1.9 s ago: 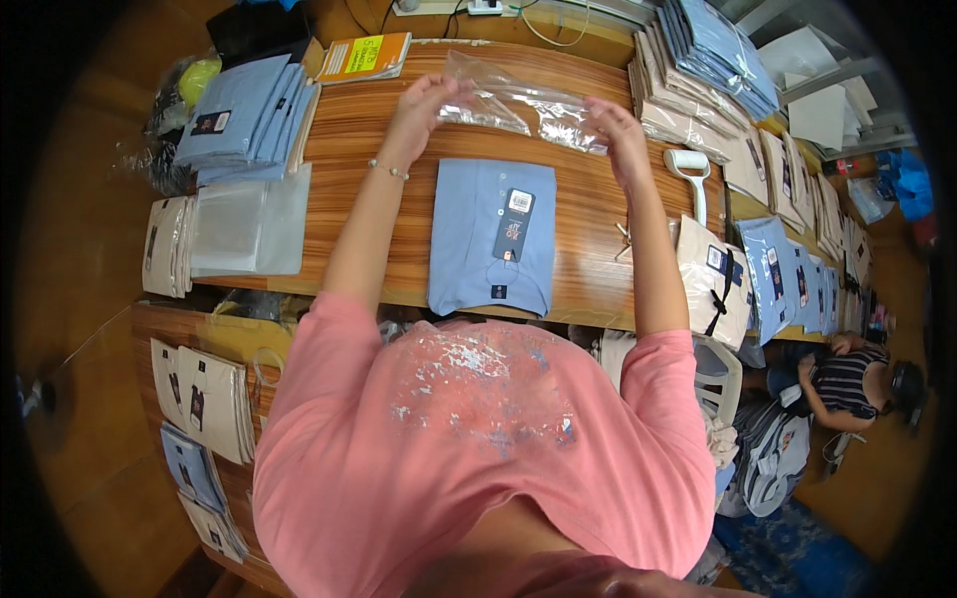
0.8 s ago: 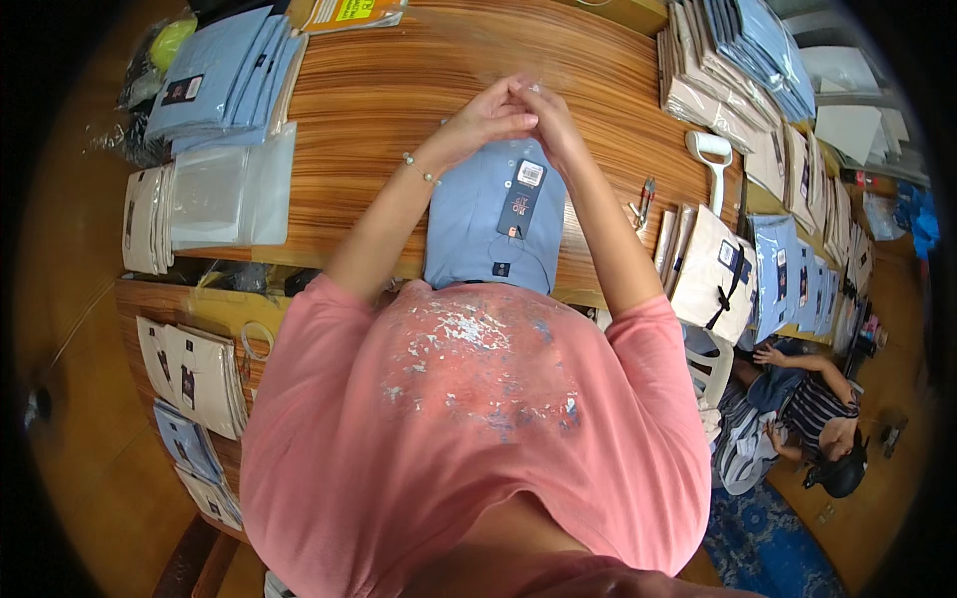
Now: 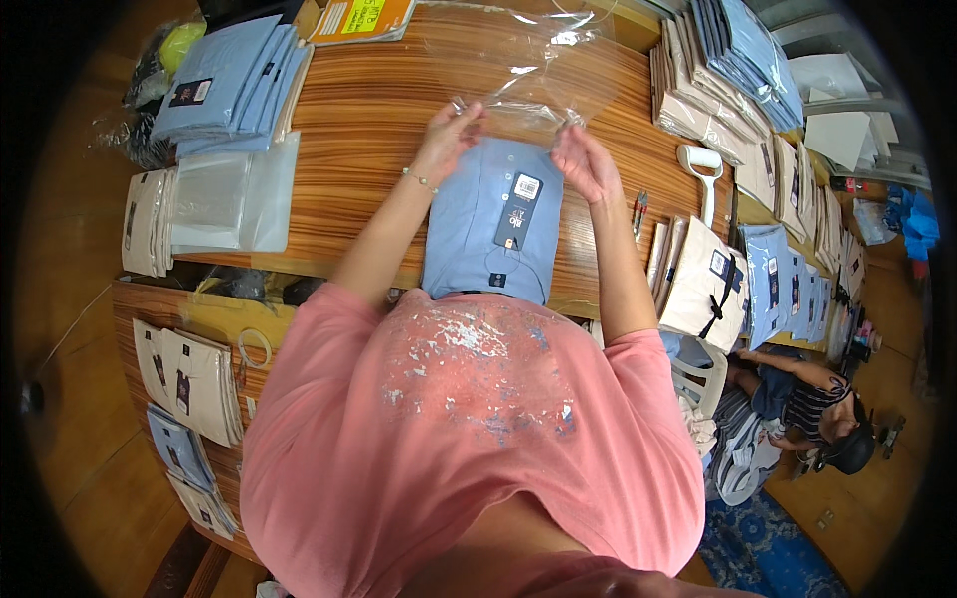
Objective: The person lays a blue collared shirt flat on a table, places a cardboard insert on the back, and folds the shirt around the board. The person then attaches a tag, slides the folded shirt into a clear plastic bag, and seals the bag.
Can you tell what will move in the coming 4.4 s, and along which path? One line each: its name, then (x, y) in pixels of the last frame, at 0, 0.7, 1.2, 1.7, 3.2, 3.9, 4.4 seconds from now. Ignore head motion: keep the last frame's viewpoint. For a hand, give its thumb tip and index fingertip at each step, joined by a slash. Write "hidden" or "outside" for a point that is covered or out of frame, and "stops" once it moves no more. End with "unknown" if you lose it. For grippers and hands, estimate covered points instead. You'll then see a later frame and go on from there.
clear plastic bag: (517, 63) (486, 88) (495, 86) (496, 83) (502, 124) (499, 148) (499, 183)
left hand: (472, 106)/(477, 108) (464, 111)/(463, 109) (469, 123)/(474, 115) (451, 128)/(446, 122) (503, 214)/(507, 203) (430, 226)/(439, 216) (428, 220)/(431, 213)
right hand: (576, 128)/(569, 128) (554, 130)/(548, 129) (556, 137)/(553, 141) (550, 142)/(549, 139) (530, 264)/(537, 228) (551, 236)/(548, 223) (555, 243)/(556, 236)

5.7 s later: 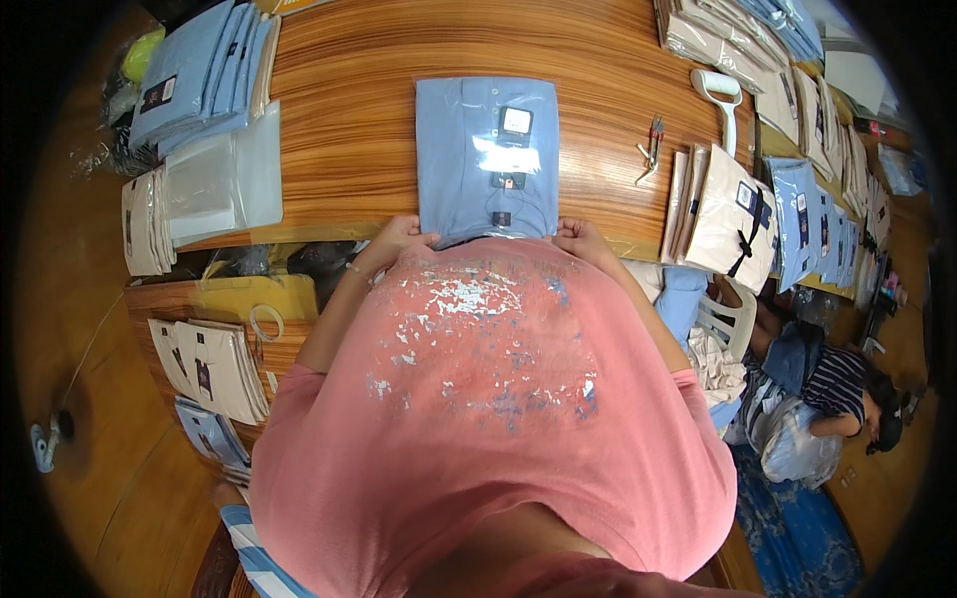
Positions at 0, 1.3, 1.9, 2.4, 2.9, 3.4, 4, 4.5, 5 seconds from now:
folded blue shirt with tag: (487, 158) (502, 59) (496, 62) (496, 51) (490, 53) (475, 58) (471, 82) stops
clear plastic bag: (487, 161) (502, 68) (495, 81) (493, 72) (485, 73) (470, 80) (466, 107) stops
left hand: (438, 232)/(438, 229) (486, 106)/(488, 100) (487, 162)/(494, 144) (500, 163)/(498, 131) (487, 163)/(473, 123) (459, 173)/(452, 154) (413, 172)/(418, 163) (418, 176)/(423, 166) (448, 143)/(454, 132)
right hand: (544, 234)/(547, 230) (530, 122)/(536, 102) (513, 139)/(507, 127) (508, 115)/(494, 95) (491, 118)/(477, 93) (480, 123)/(473, 100) (416, 197)/(418, 187) (418, 212)/(412, 205) (458, 196)/(458, 186)

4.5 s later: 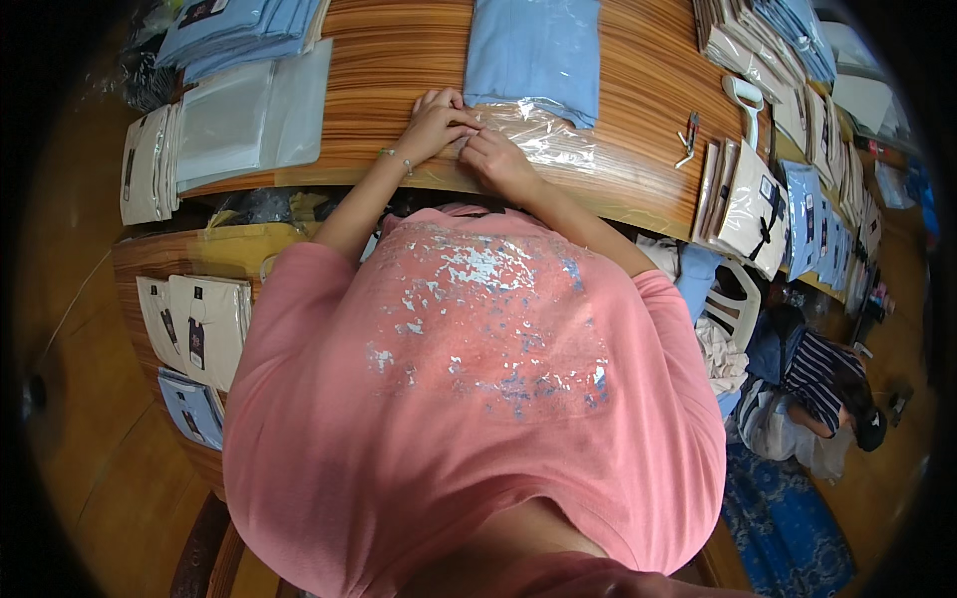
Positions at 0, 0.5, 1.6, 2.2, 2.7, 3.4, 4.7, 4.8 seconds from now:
left hand: (471, 133)/(477, 124) (517, 100)/(522, 91) (556, 135)/(577, 126) (556, 135)/(580, 126) (555, 136)/(577, 126) (554, 146)/(578, 132) stops
right hand: (473, 165)/(468, 157) (513, 156)/(513, 147) (522, 189)/(519, 181) (492, 168)/(491, 155) (529, 178)/(525, 168) (556, 184)/(553, 175) (581, 206)/(579, 195) (588, 205)/(586, 193)

